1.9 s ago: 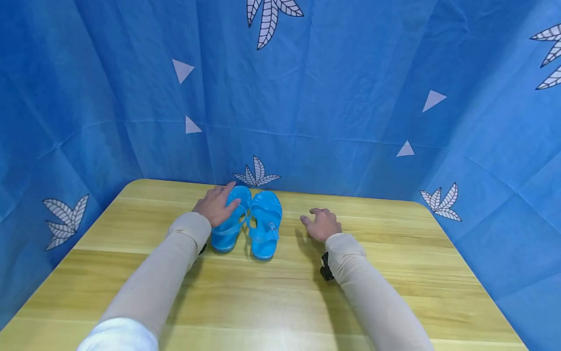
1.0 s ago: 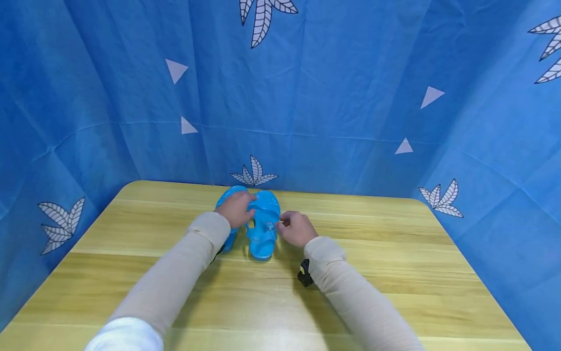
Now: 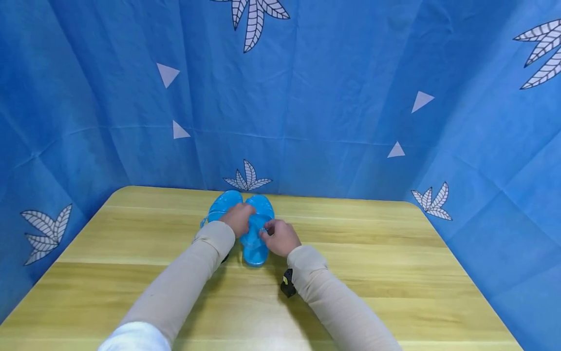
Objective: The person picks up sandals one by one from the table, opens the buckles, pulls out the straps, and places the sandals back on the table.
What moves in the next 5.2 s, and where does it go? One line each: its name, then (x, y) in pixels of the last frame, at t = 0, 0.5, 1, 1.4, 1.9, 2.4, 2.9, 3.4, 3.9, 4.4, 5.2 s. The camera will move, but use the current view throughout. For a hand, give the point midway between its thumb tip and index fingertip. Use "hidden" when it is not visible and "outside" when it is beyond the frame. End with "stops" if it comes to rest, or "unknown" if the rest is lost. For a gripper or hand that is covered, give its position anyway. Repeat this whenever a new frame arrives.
blue plastic sandal with buckle: (258, 229) (259, 232) (264, 243) (267, 253) (269, 265) (271, 277) (273, 291) (274, 293) stops
left hand: (255, 218) (255, 221) (260, 228) (265, 238) (267, 252) (270, 265) (269, 276) (266, 279) (273, 280) (287, 294) (285, 303)
right hand: (264, 229) (266, 232) (271, 242) (276, 255) (277, 268) (280, 284) (282, 301) (283, 304) (287, 301) (293, 305) (294, 311)

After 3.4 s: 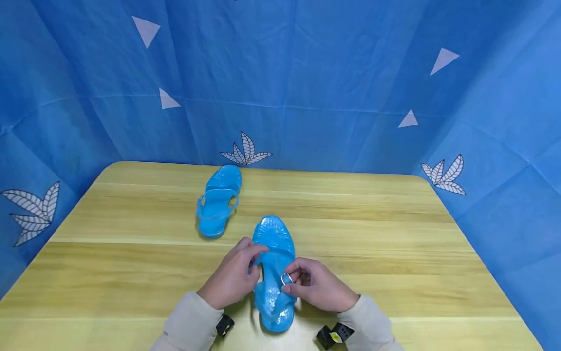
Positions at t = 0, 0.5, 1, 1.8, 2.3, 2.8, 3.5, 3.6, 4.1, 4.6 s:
left hand: (266, 257) (274, 259) (289, 272) (286, 281) (287, 282) stops
right hand: (284, 282) (288, 279) (294, 283) (295, 289) stops

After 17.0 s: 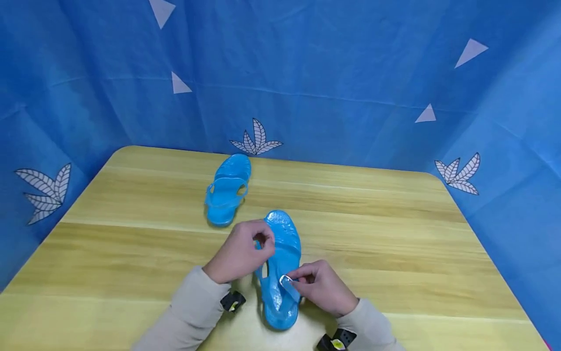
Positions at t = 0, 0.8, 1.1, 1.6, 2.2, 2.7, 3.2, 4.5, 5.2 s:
left hand: (278, 249) (287, 268) (290, 267) (288, 267) (287, 272) (281, 267) (279, 264) (278, 266) (276, 259)
right hand: (286, 281) (294, 271) (288, 271) (288, 275) (289, 277) (287, 277) (288, 276) (291, 278) (293, 277)

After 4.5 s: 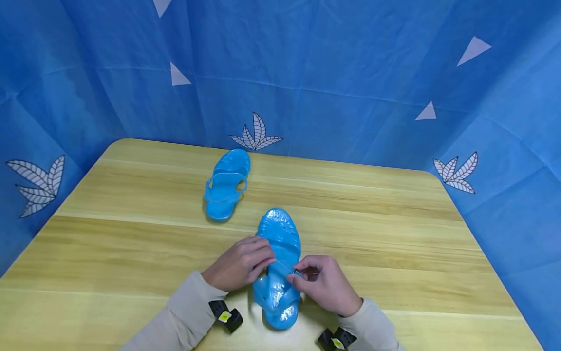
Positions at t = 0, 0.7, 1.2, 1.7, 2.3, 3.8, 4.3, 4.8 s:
blue plastic sandal with buckle: (280, 266) (280, 266) (279, 266) (291, 260) stops
left hand: (278, 262) (276, 255) (272, 246) (245, 226) (276, 235) (282, 236) (274, 254) (276, 261)

